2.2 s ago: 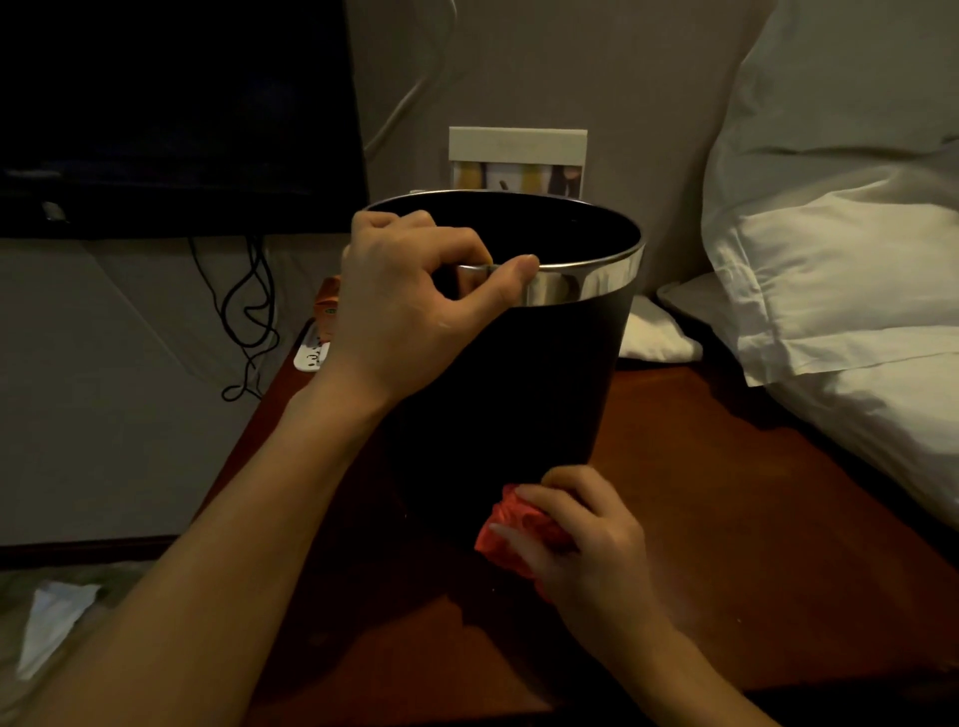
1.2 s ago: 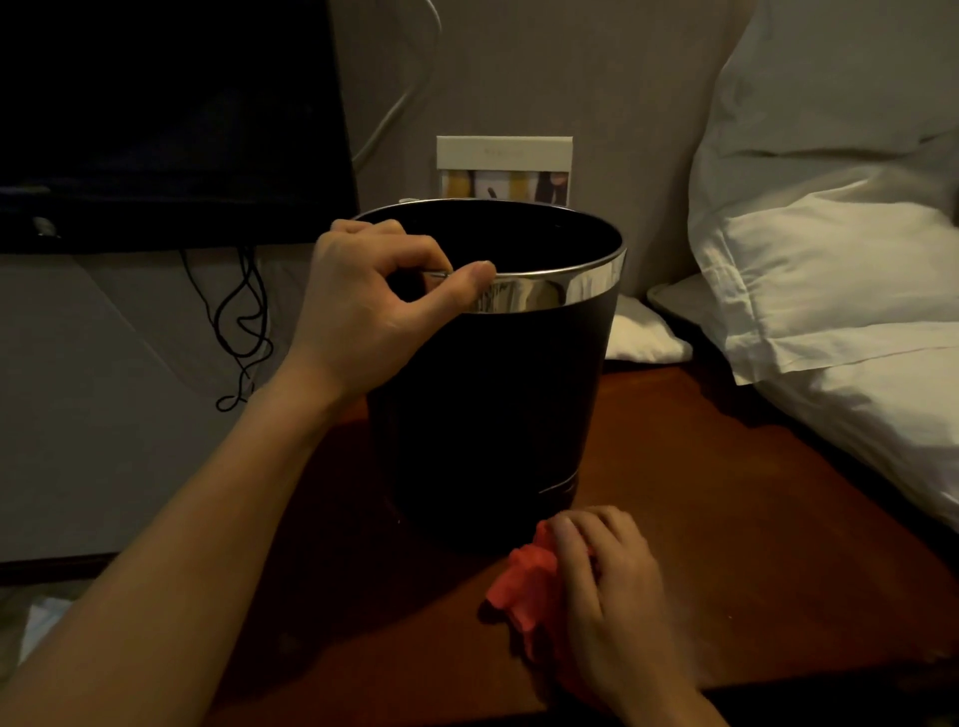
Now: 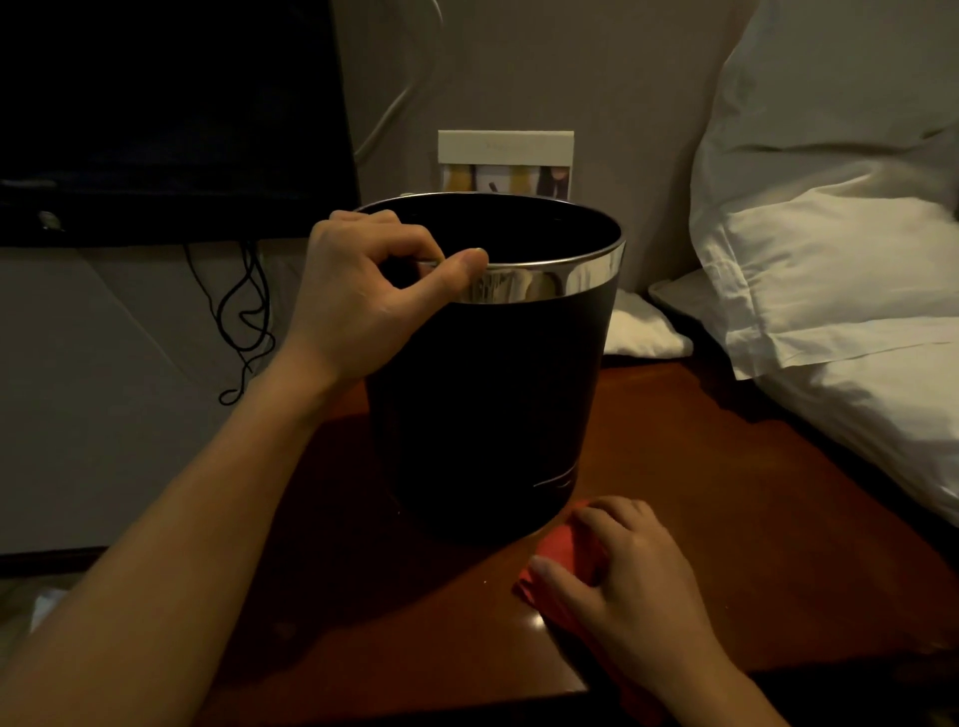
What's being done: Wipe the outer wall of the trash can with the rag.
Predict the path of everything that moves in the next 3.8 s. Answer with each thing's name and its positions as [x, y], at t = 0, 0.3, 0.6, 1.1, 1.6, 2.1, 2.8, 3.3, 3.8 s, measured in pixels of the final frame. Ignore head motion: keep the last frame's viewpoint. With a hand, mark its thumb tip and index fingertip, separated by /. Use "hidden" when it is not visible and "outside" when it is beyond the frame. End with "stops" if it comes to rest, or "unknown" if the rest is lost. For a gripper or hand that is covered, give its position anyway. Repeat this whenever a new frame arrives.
red rag: [563, 577] [575, 581] [590, 582] [566, 555] [551, 511] [555, 513] [534, 541] [545, 561] [565, 568]
left hand: [470, 244]/[448, 286] [470, 240]/[448, 285] [486, 240]/[470, 279] [523, 256]/[481, 285] [520, 256]/[477, 288] [519, 253]/[476, 287] [509, 258]/[468, 290] [467, 221]/[442, 284] [535, 274]/[517, 268]
right hand: [532, 551]/[557, 498] [539, 549]/[580, 486] [553, 541]/[577, 511] [524, 513]/[553, 481] [508, 484]/[559, 461] [510, 491]/[562, 472] [493, 513]/[543, 499] [508, 538]/[551, 517] [523, 539]/[561, 508]

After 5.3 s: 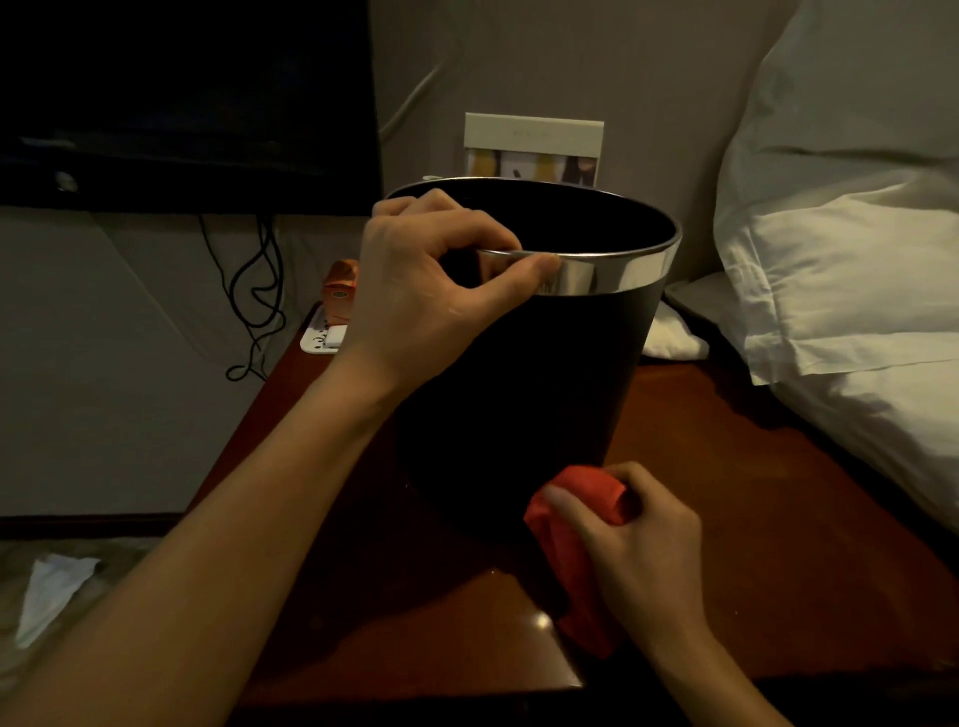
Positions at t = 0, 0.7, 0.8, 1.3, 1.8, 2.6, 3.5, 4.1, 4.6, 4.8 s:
red rag: [575, 543] [586, 543] [585, 553] [586, 549] [575, 543] [594, 531] [596, 560] [622, 391] [611, 498] [640, 419]
left hand: [547, 249]/[525, 256] [520, 232]/[507, 250] [518, 232]/[505, 251] [595, 287]/[552, 265] [543, 262]/[501, 258] [543, 259]/[502, 262] [612, 271]/[572, 259] [558, 255]/[521, 253] stops
right hand: [547, 488]/[581, 476] [554, 493]/[587, 491] [549, 508]/[578, 498] [552, 508]/[589, 495] [542, 500]/[584, 492] [561, 471]/[593, 460] [563, 510]/[595, 487] [618, 328]/[655, 323] [589, 434]/[617, 431] [621, 365]/[649, 364]

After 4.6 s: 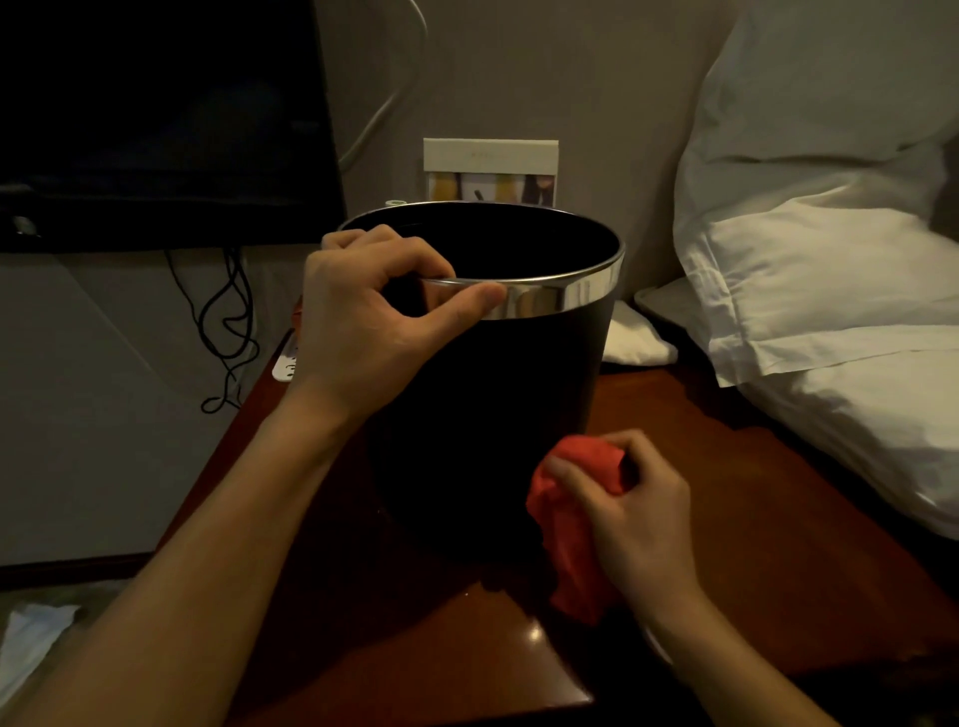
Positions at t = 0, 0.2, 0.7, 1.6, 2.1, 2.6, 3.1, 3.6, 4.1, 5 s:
red rag: [574, 513] [594, 434] [590, 442] [619, 379] [590, 541] [606, 538] [594, 538] [593, 536] [576, 550] [615, 534]
left hand: [490, 280]/[460, 284] [488, 280]/[459, 286] [481, 278]/[447, 290] [452, 251]/[432, 287] [487, 282]/[474, 283] [489, 286]/[451, 295] [488, 281]/[450, 294] [489, 281]/[448, 296] [490, 282]/[450, 295] [466, 238]/[448, 278]
right hand: [550, 450]/[578, 445] [572, 382]/[601, 379] [574, 382]/[596, 385] [613, 310]/[627, 316] [556, 508]/[580, 492] [566, 512]/[597, 494] [562, 507]/[585, 488] [555, 519]/[595, 501] [541, 532]/[585, 517] [597, 489]/[623, 479]

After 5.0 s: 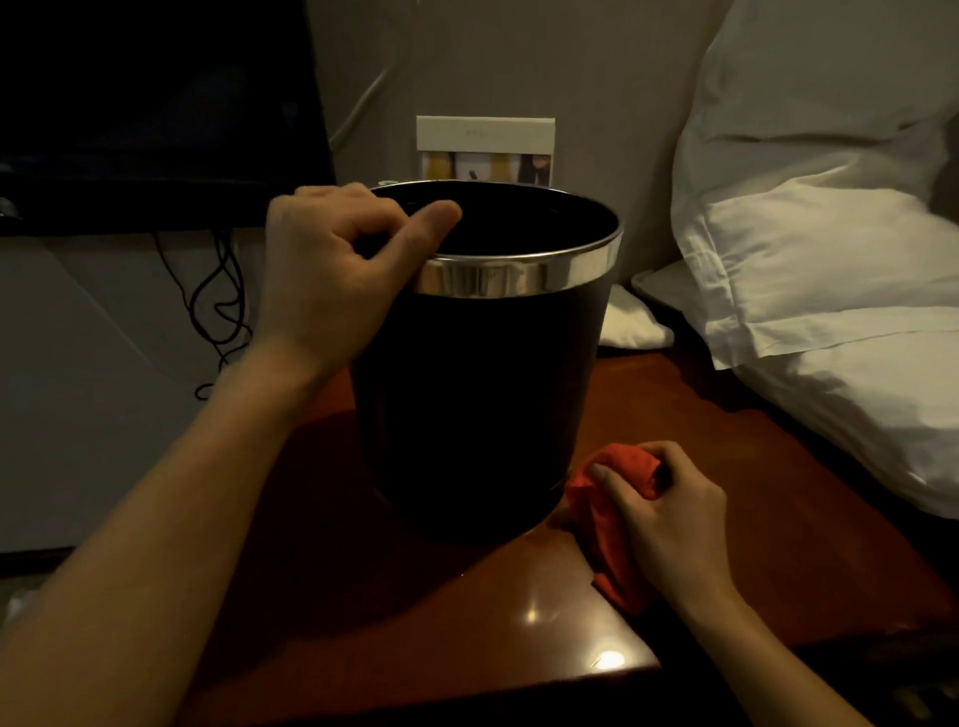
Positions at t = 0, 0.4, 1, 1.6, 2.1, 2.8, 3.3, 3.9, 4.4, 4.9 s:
red rag: [610, 514] [593, 476] [565, 445] [548, 445] [535, 521] [548, 533] [535, 537] [528, 515] [532, 525] [528, 472]
left hand: [457, 212]/[440, 254] [513, 266]/[477, 267] [486, 248]/[451, 271] [467, 243]/[433, 272] [465, 239]/[426, 278] [454, 227]/[418, 275] [537, 246]/[507, 280] [471, 246]/[434, 280] stops
right hand: [592, 470]/[618, 460] [572, 420]/[600, 399] [551, 377]/[586, 366] [525, 391]/[565, 372] [512, 478]/[544, 471] [521, 492]/[552, 482] [523, 499]/[559, 476] [515, 471]/[540, 446] [523, 477]/[544, 458] [512, 427]/[539, 410]

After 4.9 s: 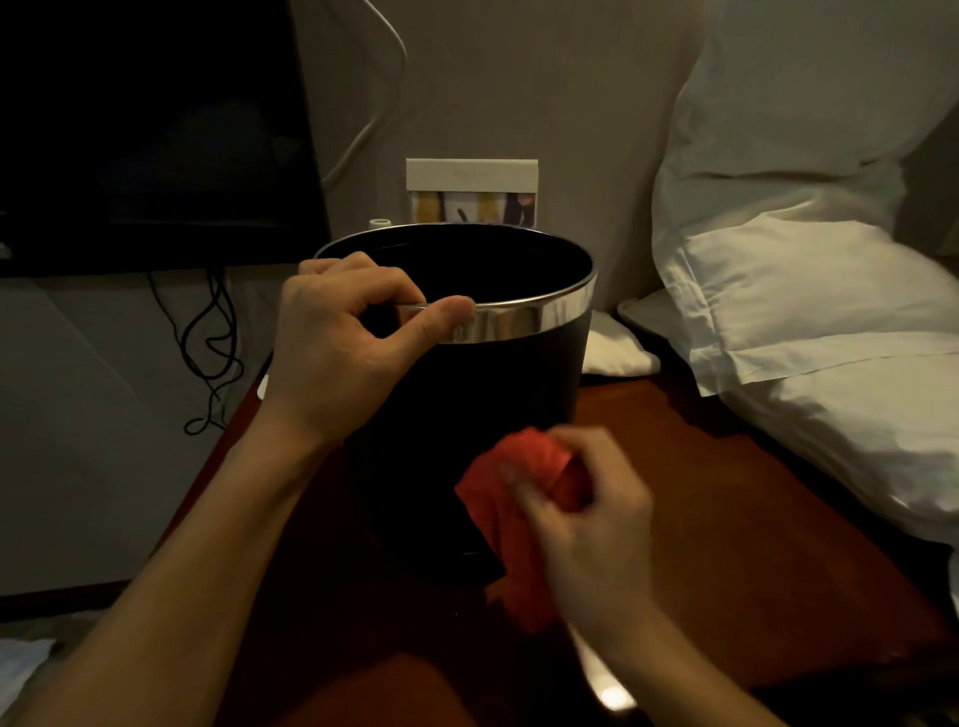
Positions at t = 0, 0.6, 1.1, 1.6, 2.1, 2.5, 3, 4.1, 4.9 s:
red rag: [520, 510] [460, 480] [497, 494] [527, 567] [535, 567] [589, 561] [516, 586] [574, 385] [474, 595]
left hand: [456, 293]/[427, 324] [458, 292]/[428, 324] [457, 292]/[427, 324] [457, 296]/[429, 325] [449, 290]/[423, 318] [409, 259]/[404, 301] [459, 321]/[432, 313] [459, 306]/[427, 321] [463, 298]/[430, 320]
right hand: [503, 465]/[529, 447] [444, 445]/[475, 417] [480, 485]/[500, 459] [515, 545]/[533, 542] [533, 536]/[553, 533] [579, 528]/[594, 523] [505, 543]/[528, 526] [564, 338]/[591, 330] [470, 585]/[475, 566]

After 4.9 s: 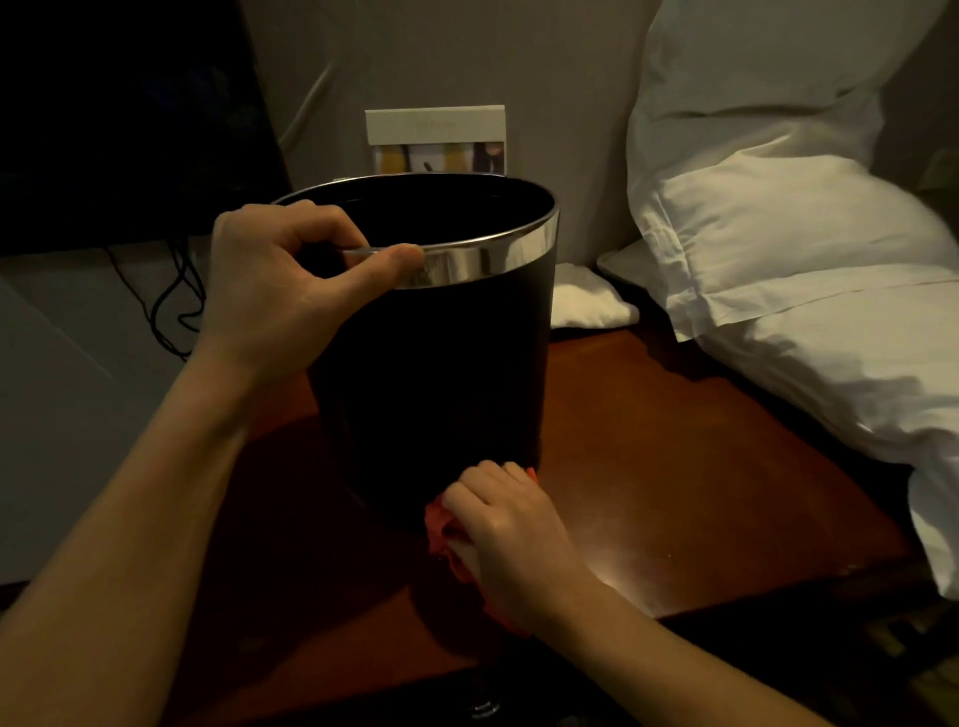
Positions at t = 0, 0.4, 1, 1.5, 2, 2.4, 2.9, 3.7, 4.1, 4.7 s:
red rag: [456, 540] [517, 523] [565, 513] [572, 519] [568, 513] [527, 513] [541, 447] [506, 448] [551, 526] [553, 493]
left hand: [412, 238]/[380, 263] [414, 239]/[378, 268] [337, 181]/[330, 229] [429, 236]/[407, 240] [439, 272]/[406, 249] [424, 266]/[387, 251] [420, 268]/[383, 264] [417, 263]/[387, 261] [315, 176]/[324, 225] [387, 248]/[365, 248]
right hand: [451, 532]/[455, 513] [499, 495]/[518, 494] [566, 478]/[576, 474] [575, 479]/[589, 480] [564, 471]/[576, 457] [516, 468]/[519, 456] [539, 385]/[546, 375] [499, 392]/[519, 375] [549, 475]/[562, 458] [564, 441]/[569, 436]

